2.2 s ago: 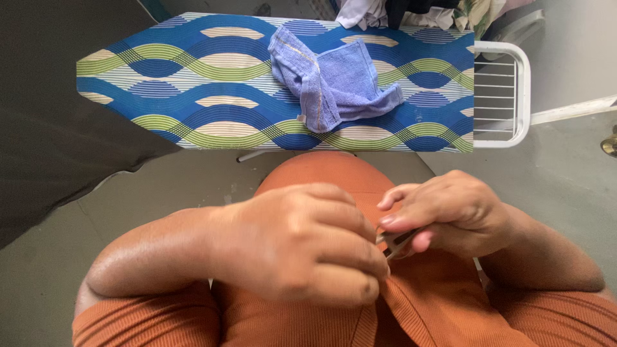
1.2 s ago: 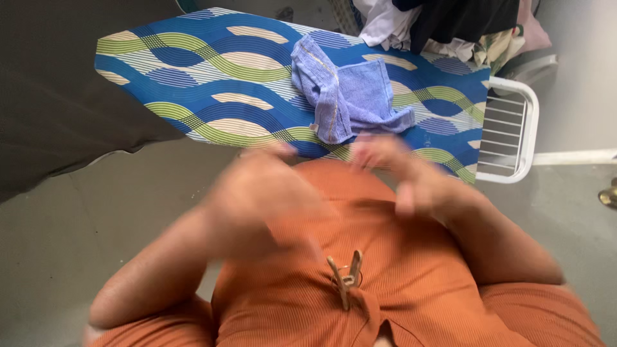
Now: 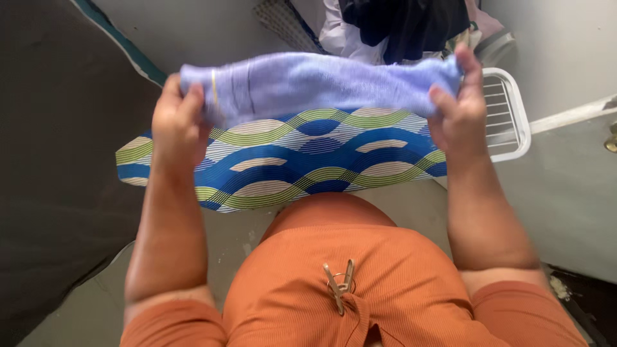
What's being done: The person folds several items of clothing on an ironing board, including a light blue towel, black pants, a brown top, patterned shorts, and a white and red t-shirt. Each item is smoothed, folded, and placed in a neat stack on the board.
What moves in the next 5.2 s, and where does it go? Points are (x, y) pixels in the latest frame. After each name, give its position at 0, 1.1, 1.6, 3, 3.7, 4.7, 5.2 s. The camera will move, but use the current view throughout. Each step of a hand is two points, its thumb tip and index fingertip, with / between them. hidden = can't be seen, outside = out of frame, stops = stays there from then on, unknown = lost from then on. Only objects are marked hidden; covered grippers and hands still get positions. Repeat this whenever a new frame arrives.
light blue towel: (320, 85) (303, 142) (300, 135) (265, 146) (268, 136) (261, 128) (240, 137)
left hand: (196, 90)/(201, 83) (273, 148)/(253, 121) (271, 163)/(256, 136) (228, 196)/(242, 181) (237, 135)/(230, 138) (254, 129)/(253, 119) (244, 146)/(236, 130)
right hand: (434, 95)/(454, 58) (343, 134)/(354, 108) (375, 133)/(386, 125) (331, 166)/(313, 162) (309, 130)/(318, 131) (298, 123)/(308, 87) (265, 144)/(254, 124)

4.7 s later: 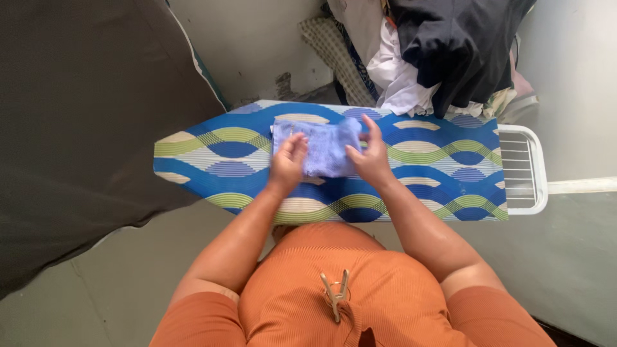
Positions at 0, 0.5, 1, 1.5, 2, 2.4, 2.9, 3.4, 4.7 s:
light blue towel: (321, 148) (296, 152) (291, 159) (258, 165) (176, 173) (192, 166) (206, 150) stops
black pants: (455, 46) (455, 46) (455, 46) (455, 46) (455, 46) (455, 46) (455, 46) outside (481, 187)
left hand: (306, 144)/(303, 133) (287, 157)/(282, 140) (295, 170)/(290, 143) (259, 159)/(248, 134) (190, 169)/(174, 148) (229, 177)/(212, 147) (351, 186)/(348, 154) (348, 176)/(347, 149) (343, 109)/(356, 113)
right hand: (347, 148)/(365, 116) (310, 160)/(304, 139) (299, 181)/(299, 146) (276, 174)/(284, 144) (219, 194)/(210, 164) (260, 193)/(255, 161) (436, 94)/(444, 83) (505, 42)/(521, 25) (521, 188)/(515, 172)

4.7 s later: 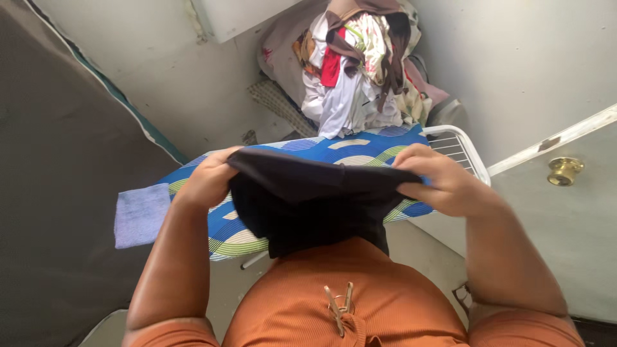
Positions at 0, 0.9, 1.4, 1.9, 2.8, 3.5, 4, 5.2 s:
black pants: (313, 198) (300, 180) (322, 182) (316, 179) (334, 202) (336, 217) (349, 226) (327, 157)
left hand: (246, 159)/(260, 160) (290, 239)/(288, 195) (241, 203)/(241, 199) (299, 242)/(285, 217) (294, 213)/(316, 195) (311, 222)/(308, 205) (338, 201)/(356, 209) (228, 150)/(224, 122)
right hand: (403, 188)/(395, 177) (331, 225)/(326, 192) (430, 160)/(435, 148) (329, 231)/(333, 206) (342, 204)/(343, 192) (355, 231)/(349, 212) (348, 195)/(335, 186) (378, 184)/(393, 164)

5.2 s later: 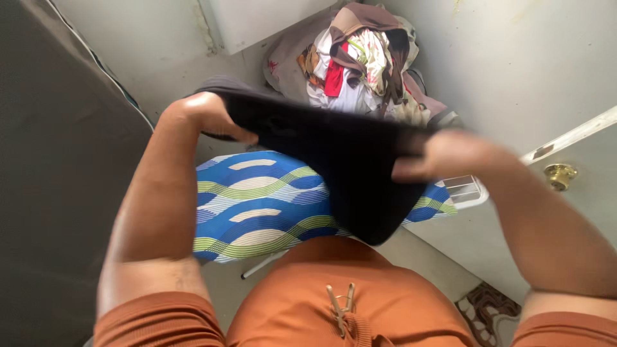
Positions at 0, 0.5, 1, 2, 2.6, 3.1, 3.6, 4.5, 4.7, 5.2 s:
black pants: (347, 154) (325, 103) (355, 134) (358, 96) (421, 128) (442, 151) (426, 90) (392, 125) (402, 120) (354, 130)
left hand: (257, 144)/(252, 120) (231, 128)/(221, 113) (250, 100)/(230, 90) (259, 81)/(247, 68) (270, 133)/(276, 137) (419, 261)/(438, 285) (378, 69)/(401, 39) (445, 43)/(414, 21) (404, 88)/(405, 26) (374, 53)/(359, 47)
right hand: (398, 177)/(411, 160) (408, 132)/(409, 93) (428, 95)/(443, 92) (564, 43)/(571, 34) (576, 30)/(581, 16) unknown

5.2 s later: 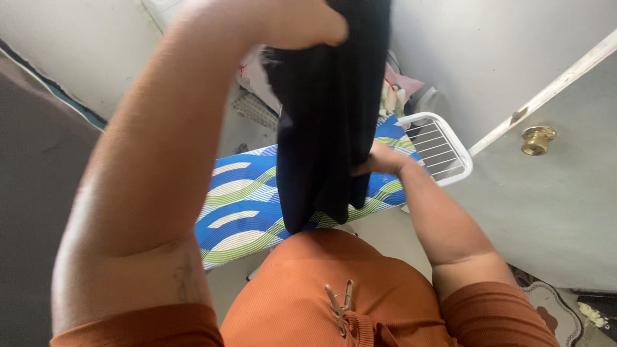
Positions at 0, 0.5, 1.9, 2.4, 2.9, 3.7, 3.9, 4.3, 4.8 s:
black pants: (326, 116) (317, 137) (294, 170) (295, 169) (297, 169) (292, 171) stops
left hand: (325, 32)/(311, 27) (211, 145)/(209, 135) (232, 207)/(214, 194) (231, 208)/(214, 194) (230, 207)/(214, 193) (270, 216)/(257, 186) (271, 216)/(257, 186) (270, 217)/(255, 186) (272, 221)/(243, 182)
right hand: (352, 178)/(338, 150) (403, 87)/(408, 64) (287, 202)/(285, 194) (281, 204)/(282, 201) (439, 152)/(443, 135) (277, 204)/(278, 197) (277, 202)/(278, 201) (293, 122)/(290, 101) (273, 175)/(267, 150)

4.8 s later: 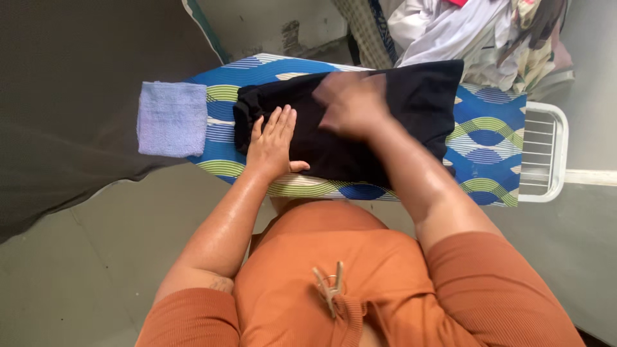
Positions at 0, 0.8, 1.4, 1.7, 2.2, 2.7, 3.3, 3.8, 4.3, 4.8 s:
black pants: (351, 125) (353, 124) (361, 130) (361, 132) (348, 127) (363, 116) (353, 110) (364, 131) stops
left hand: (307, 170)/(292, 112) (303, 172)/(291, 113) (305, 178)/(302, 115) (305, 176)/(302, 117) (318, 157)/(316, 148) (320, 138)/(316, 135) (339, 128)/(331, 129) (339, 138)/(328, 138) stops
right hand: (328, 118)/(333, 83) (335, 145)/(330, 119) (331, 147)/(328, 117) (497, 154)/(518, 142) (434, 186)/(438, 182) (474, 107)/(477, 102) (445, 76)/(465, 68) (448, 134)/(467, 130) (352, 165)/(358, 128) (370, 145)/(376, 119)

